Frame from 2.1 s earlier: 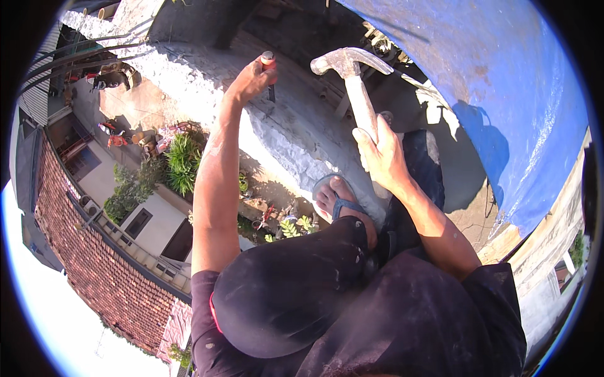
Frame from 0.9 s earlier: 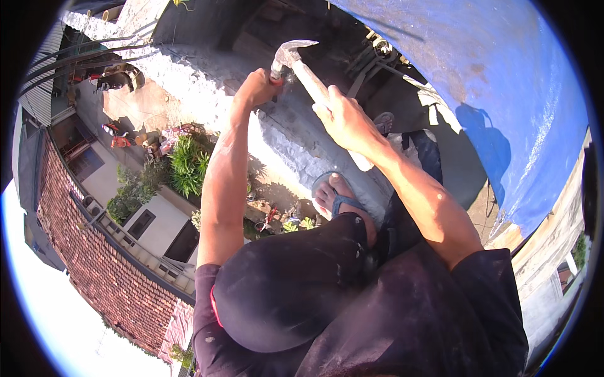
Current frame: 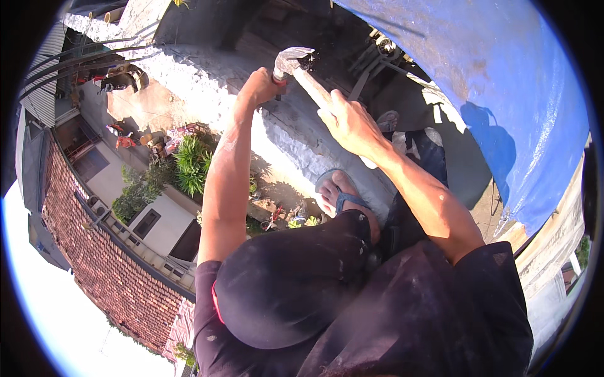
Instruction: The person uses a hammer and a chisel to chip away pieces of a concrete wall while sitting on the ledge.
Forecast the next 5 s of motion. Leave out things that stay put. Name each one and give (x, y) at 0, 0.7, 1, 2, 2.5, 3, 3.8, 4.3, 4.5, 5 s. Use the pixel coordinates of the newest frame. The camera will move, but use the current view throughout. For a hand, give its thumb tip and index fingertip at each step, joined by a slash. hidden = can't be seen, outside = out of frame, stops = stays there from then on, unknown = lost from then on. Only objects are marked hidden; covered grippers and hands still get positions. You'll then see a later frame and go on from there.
claw hammer with wooden handle: (318, 92) (349, 92) (344, 91) (349, 82) (345, 45) (333, 10) (334, 56) (332, 83) (329, 81) (324, 75)
chisel with red-orange handle: (279, 83) (284, 85) (278, 78) (269, 67) (260, 64) (264, 65) (272, 72) (278, 77) stops
left hand: (284, 88)/(277, 81) (287, 91)/(283, 83) (286, 86)/(280, 81) (281, 65)/(275, 62) (273, 59)/(267, 61) (277, 66)/(272, 67) (284, 74)/(274, 71) (284, 84)/(273, 81) (284, 82)/(272, 82) (284, 88)/(274, 81)
right hand: (322, 111)/(334, 106) (329, 114)/(340, 106) (337, 114)/(351, 108) (341, 103)/(355, 111) (329, 63)/(346, 74) (306, 17)/(318, 24) (324, 68)/(341, 78) (325, 96)/(341, 105) (325, 98)/(340, 102) (319, 94)/(335, 92)

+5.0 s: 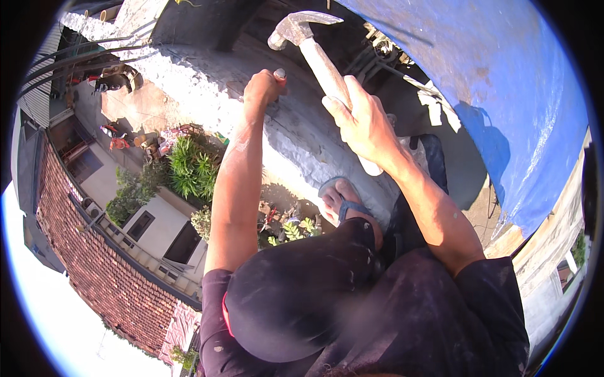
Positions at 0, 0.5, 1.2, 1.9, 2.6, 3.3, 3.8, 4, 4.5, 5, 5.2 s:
claw hammer with wooden handle: (331, 80) (318, 86) (320, 102) (392, 135) (402, 135) (401, 146) (401, 153) (401, 151) (357, 149) (355, 159) (371, 150)
chisel with red-orange handle: (279, 81) (279, 82) (283, 90) (259, 69) (213, 92) (250, 111) (300, 114) (294, 116) (287, 120) (284, 121) (292, 115)
left hand: (285, 90)/(274, 83) (285, 91)/(272, 83) (286, 95)/(274, 88) (273, 70)/(268, 65) (211, 81)/(214, 76) (255, 104)/(250, 94) (314, 121)/(307, 105) (306, 120)/(303, 111) (303, 120)/(300, 111) (294, 125)/(293, 117) (304, 120)/(300, 112)
right hand: (326, 100)/(342, 98) (319, 104)/(333, 95) (323, 121)/(335, 113) (385, 156)/(390, 152) (395, 152)/(398, 156) (394, 162)/(399, 165) (395, 176)/(398, 176) (396, 174)/(399, 171) (366, 174)/(375, 156) (364, 185)/(375, 163) (368, 178)/(379, 161)

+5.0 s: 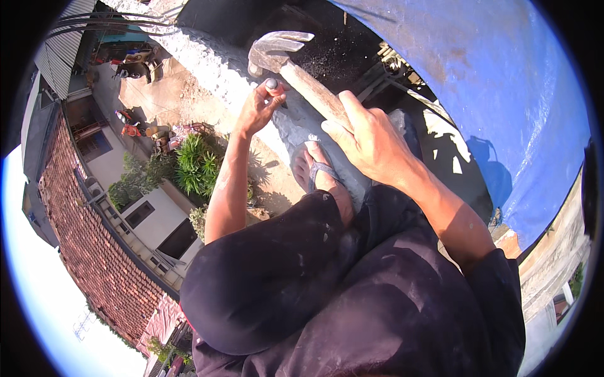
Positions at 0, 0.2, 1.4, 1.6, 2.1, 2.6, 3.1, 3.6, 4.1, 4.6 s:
claw hammer with wooden handle: (323, 100) (336, 90) (369, 72) (387, 84) (360, 95) (332, 104) (340, 101) (372, 60) (386, 25) (370, 42)
chisel with red-orange handle: (277, 91) (284, 86) (270, 86) (279, 70) (289, 90) (293, 96) (295, 86) (295, 77) (296, 85) (295, 87)
left hand: (285, 95)/(285, 89) (293, 90)/(292, 85) (278, 89)/(277, 80) (289, 74)/(287, 67) (296, 95)/(294, 88) (297, 100)/(295, 90) (302, 89)/(295, 80) (303, 83)/(295, 73) (302, 91)/(296, 78) (300, 93)/(295, 80)
right hand: (330, 123)/(343, 108) (333, 115)/(345, 104) (359, 98)/(378, 100) (377, 107)/(389, 112) (355, 117)/(369, 119) (337, 122)/(349, 116) (342, 117)/(356, 114) (362, 75)/(374, 85) (367, 47)/(376, 59) (348, 69)/(362, 72)

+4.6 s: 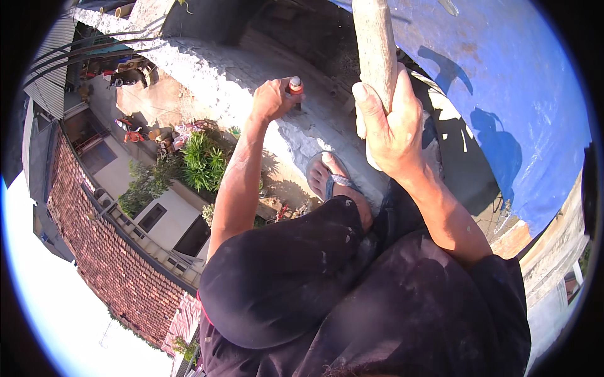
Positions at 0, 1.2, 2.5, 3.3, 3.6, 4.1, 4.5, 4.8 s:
claw hammer with wooden handle: (377, 52) (349, 102) (389, 76) (378, 103) (375, 72) (417, 23) (351, 72) (376, 57)
chisel with red-orange handle: (295, 90) (299, 94) (260, 68) (289, 79) (293, 76) (295, 80) stops
left hand: (302, 97)/(295, 83) (305, 97)/(297, 84) (277, 74)/(272, 67) (297, 84)/(290, 76) (302, 83)/(295, 75) stops
right hand: (354, 87)/(369, 85) (352, 121)/(366, 118) (374, 93)/(386, 100) (370, 123)/(381, 130) (365, 92)/(377, 101) (408, 30)/(393, 42) (347, 88)/(363, 92) (356, 79)/(365, 79)

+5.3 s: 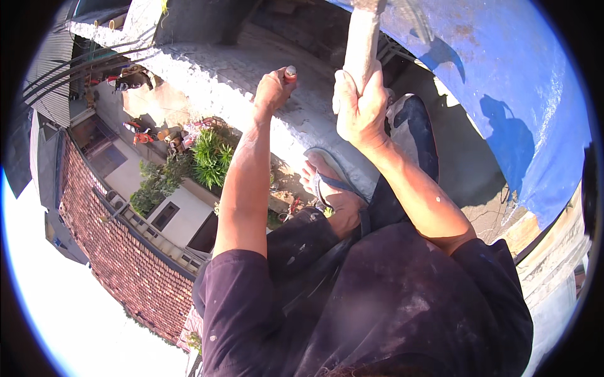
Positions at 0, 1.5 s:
claw hammer with wooden handle: (361, 52) (319, 97)
right hand: (338, 73)/(349, 73) (322, 110)/(336, 106)

